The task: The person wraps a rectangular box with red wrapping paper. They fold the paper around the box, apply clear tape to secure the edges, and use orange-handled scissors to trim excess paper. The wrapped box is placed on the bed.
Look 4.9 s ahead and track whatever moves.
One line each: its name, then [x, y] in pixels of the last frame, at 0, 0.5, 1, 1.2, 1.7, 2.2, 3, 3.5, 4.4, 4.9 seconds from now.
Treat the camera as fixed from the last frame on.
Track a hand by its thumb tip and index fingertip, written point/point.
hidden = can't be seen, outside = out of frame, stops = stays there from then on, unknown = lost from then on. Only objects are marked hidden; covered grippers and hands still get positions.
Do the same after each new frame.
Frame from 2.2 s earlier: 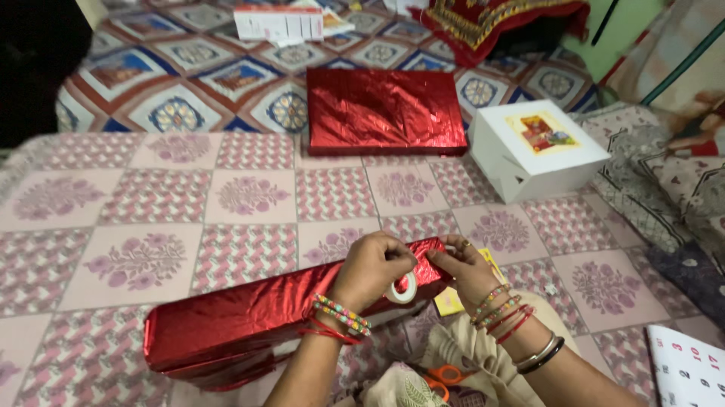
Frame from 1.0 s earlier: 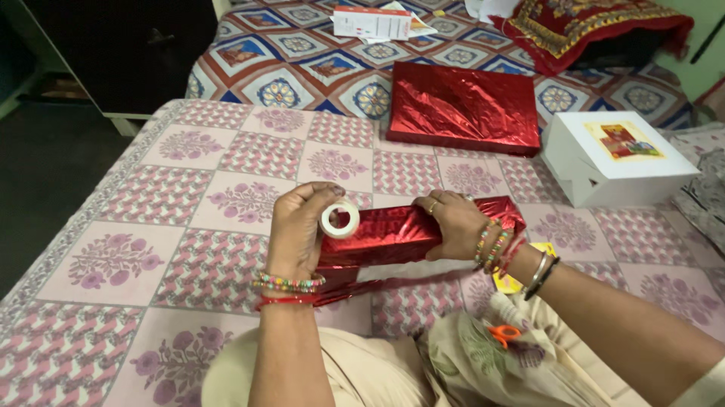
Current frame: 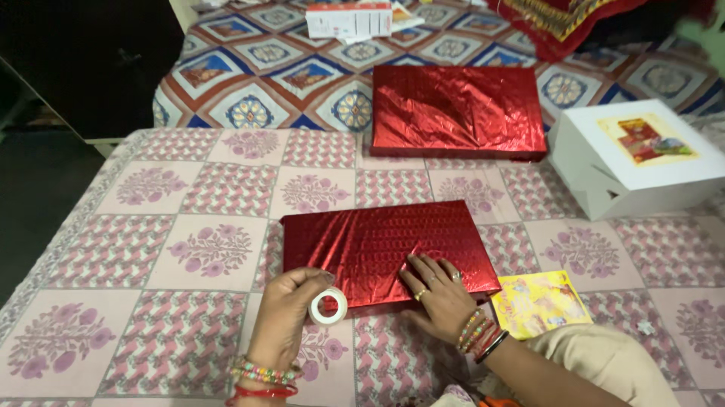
red foil-wrapped box: [385, 254] [379, 258] [370, 265] [367, 267] [367, 264] [375, 269] [377, 267] [378, 266] [372, 256] [375, 264]
roll of clear tape: [328, 305] [359, 296] [347, 299] [358, 300] [358, 302] [363, 305] [367, 303] [368, 302] [358, 314] [365, 302]
left hand: [325, 279]/[331, 277] [357, 275]/[360, 275] [344, 278]/[346, 276] [357, 279]/[358, 278] [358, 280]/[360, 279] [360, 282]/[364, 281] [365, 280]/[368, 282] [367, 279]/[370, 281] [352, 295]/[353, 292] [360, 283]/[362, 280]
right hand: [404, 314]/[404, 267] [400, 287]/[401, 250] [403, 277]/[409, 237] [393, 295]/[393, 256] [424, 259]/[432, 228] [400, 272]/[404, 234] [387, 300]/[382, 259] [410, 263]/[415, 226] [432, 244]/[441, 214] [451, 231]/[465, 210]

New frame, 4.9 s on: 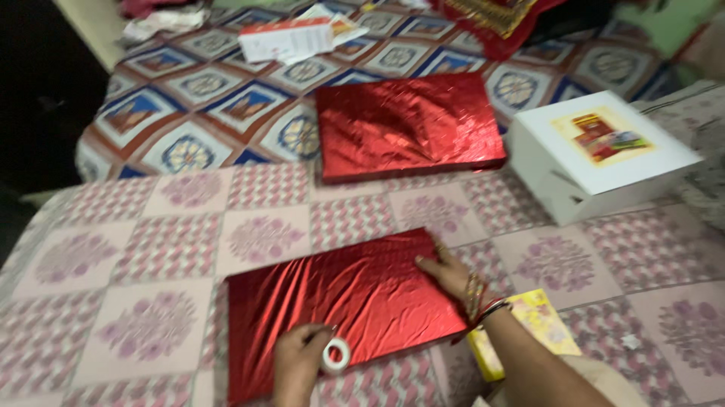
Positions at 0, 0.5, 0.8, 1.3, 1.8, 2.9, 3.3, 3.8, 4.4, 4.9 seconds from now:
red foil-wrapped box: [343, 308] [359, 307] [344, 309] [299, 292] [194, 205] stops
red foil-wrapped purple Viva box: [409, 127] [409, 127] [409, 127] [409, 127] [409, 127] [389, 174] [374, 298] [371, 360] [375, 348] [384, 365]
roll of clear tape: [335, 355] [345, 347] [338, 339] [320, 314] [330, 328] [328, 343] [310, 337] [322, 358] [319, 360] [335, 373]
left hand: [327, 335]/[330, 330] [338, 324]/[341, 325] [330, 315]/[335, 319] [304, 296]/[309, 297] [311, 314]/[313, 316] [314, 325]/[317, 323] [291, 320]/[296, 312] [307, 338]/[312, 340] [303, 339]/[309, 349] [325, 347]/[330, 354]
right hand: [418, 261]/[431, 233] [433, 261]/[428, 250] [424, 270]/[418, 246] [379, 246]/[388, 214] [306, 172]/[310, 167] [376, 214]/[373, 229] [365, 348]/[361, 362] [380, 386]/[383, 374] [419, 355]/[419, 306] outside/[397, 355]

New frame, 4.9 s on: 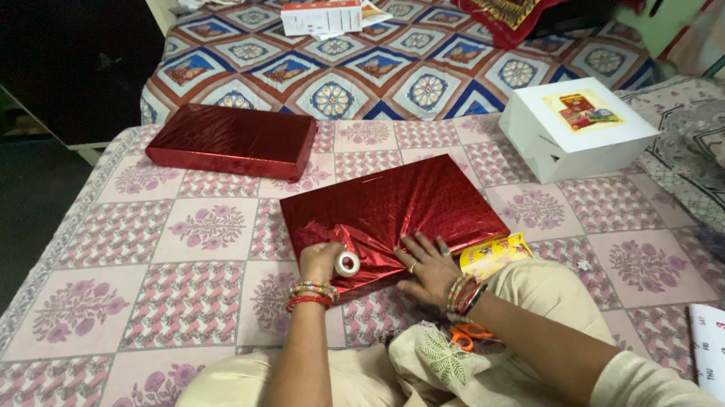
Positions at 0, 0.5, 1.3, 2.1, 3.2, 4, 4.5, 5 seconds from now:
red foil-wrapped purple Viva box: [393, 224] [387, 222] [376, 204] [378, 217] [360, 232] [364, 236] [360, 234] [371, 234]
roll of clear tape: [348, 263] [350, 264] [343, 254] [343, 246] [286, 267] [328, 267] [334, 266] [342, 273]
left hand: [341, 244]/[345, 250] [343, 242]/[346, 251] [340, 234]/[335, 247] [339, 228]/[342, 238] [277, 242]/[281, 240] [322, 245]/[327, 249] [329, 242]/[335, 247] [339, 253]/[343, 257]
right hand: [400, 285]/[398, 248] [382, 248]/[374, 224] [376, 216]/[367, 187] [359, 188]/[376, 186] [389, 279]/[376, 259] [369, 294]/[357, 252] [355, 291]/[349, 256] [359, 289]/[347, 254]

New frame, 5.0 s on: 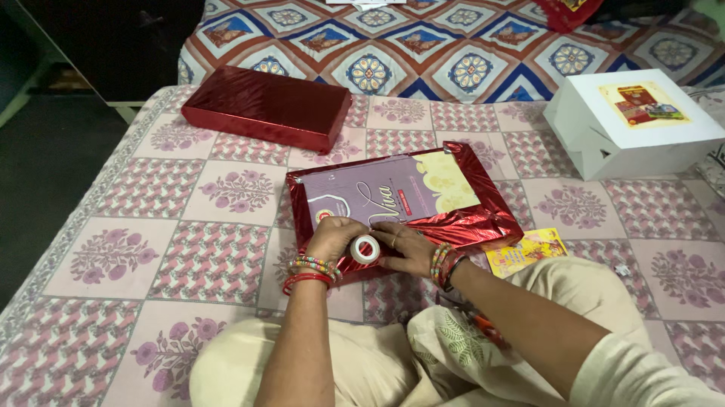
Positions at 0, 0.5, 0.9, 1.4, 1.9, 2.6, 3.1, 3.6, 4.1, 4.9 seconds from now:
roll of clear tape: [365, 249] [339, 259] [345, 269] [346, 263] [367, 259] [354, 254] stops
left hand: [364, 228]/[367, 233] [341, 239]/[340, 246] [350, 249]/[347, 250] [352, 243]/[352, 247] [373, 242]/[374, 245] [358, 236]/[360, 241] stops
right hand: [380, 267]/[371, 230] [384, 268]/[379, 232] [372, 270]/[366, 232] [386, 248]/[376, 218] [411, 263]/[402, 237] [455, 241]/[451, 221] [444, 245]/[448, 211] [441, 237]/[447, 211] [432, 256]/[431, 228] [407, 245]/[403, 217]

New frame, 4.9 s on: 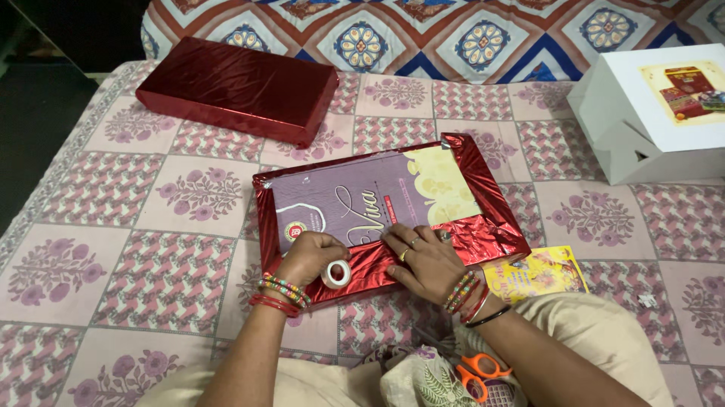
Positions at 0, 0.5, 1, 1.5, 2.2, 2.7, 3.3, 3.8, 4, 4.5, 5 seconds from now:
red foil-wrapped purple Viva box: [385, 218] [389, 218] [395, 222] [394, 219] [392, 217] [391, 217] [393, 221] [395, 218] [395, 220] stops
roll of clear tape: [336, 272] [335, 272] [323, 269] [323, 268] hidden hidden hidden hidden hidden hidden [351, 235]
left hand: [344, 253]/[346, 256] [342, 253]/[345, 256] [340, 253]/[339, 255] [343, 261]/[341, 256] [350, 256]/[349, 250] [358, 242]/[356, 243] [362, 241]/[365, 239] [366, 245]/[368, 243] [357, 247]/[367, 239] [350, 251]/[360, 237] [336, 256]/[350, 241]
right hand: [390, 270]/[387, 235] [387, 267]/[384, 229] [381, 301]/[366, 263] [379, 304]/[362, 265] [385, 311]/[365, 267] [383, 309]/[366, 265] [384, 311]/[368, 267] stops

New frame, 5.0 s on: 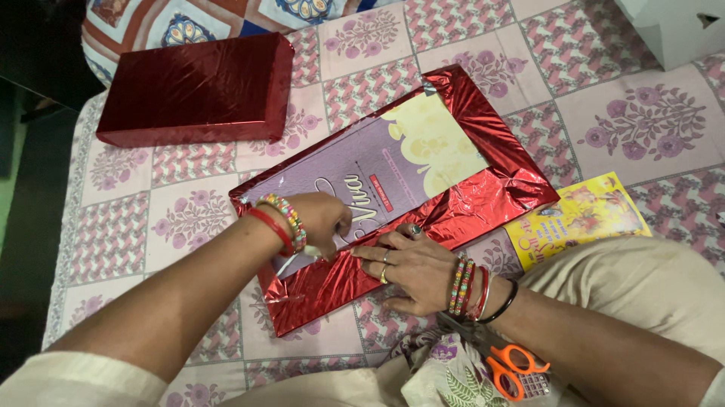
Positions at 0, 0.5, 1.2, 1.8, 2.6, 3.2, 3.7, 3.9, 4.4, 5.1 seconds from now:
red foil-wrapped purple Viva box: [390, 198] [389, 199] [386, 197] [376, 200] stops
roll of clear tape: [339, 228] [328, 231] [338, 220] [339, 213] hidden hidden [333, 219] [331, 221] [330, 222] [330, 231]
orange-handled scissors: [497, 357] [497, 357] [497, 357] [497, 357] [526, 358] [403, 316] [400, 306] [387, 304] [387, 309] [376, 289]
left hand: [327, 258]/[340, 234] [338, 243]/[346, 233] [339, 239]/[340, 227] [340, 234]/[340, 220] [333, 229]/[335, 219] [336, 233]/[338, 221] [332, 241]/[334, 226] [339, 247]/[334, 229] [333, 247]/[335, 231] [335, 253]/[335, 235]
right hand: [393, 308]/[365, 268] [394, 307]/[366, 269] [392, 310]/[363, 268] [401, 304]/[380, 266] [544, 382]/[557, 371] [416, 339]/[400, 330] [412, 319]/[403, 322] [399, 316]/[385, 319] [397, 314]/[379, 321] [383, 293]/[367, 301]

